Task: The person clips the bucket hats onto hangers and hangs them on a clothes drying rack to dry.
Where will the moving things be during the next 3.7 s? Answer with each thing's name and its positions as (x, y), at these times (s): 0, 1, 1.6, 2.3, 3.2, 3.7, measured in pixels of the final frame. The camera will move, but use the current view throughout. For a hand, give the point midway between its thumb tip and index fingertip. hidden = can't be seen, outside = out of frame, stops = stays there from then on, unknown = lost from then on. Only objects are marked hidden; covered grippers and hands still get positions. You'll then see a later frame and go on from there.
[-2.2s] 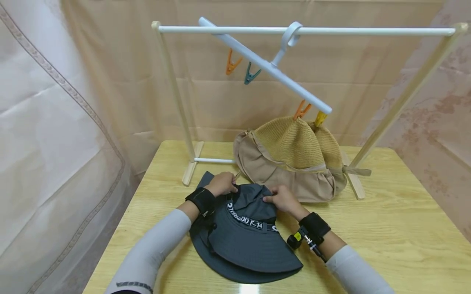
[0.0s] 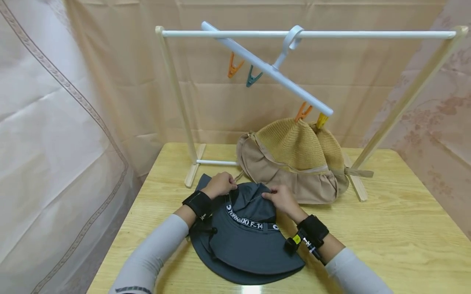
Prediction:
dark gray bucket hat with white lettering: (247, 230) (247, 216) (249, 204) (250, 189) (250, 169) hidden
left hand: (236, 188) (231, 172) (234, 158) (230, 146) (227, 129) unknown
right hand: (266, 197) (261, 178) (261, 165) (259, 150) (255, 130) unknown

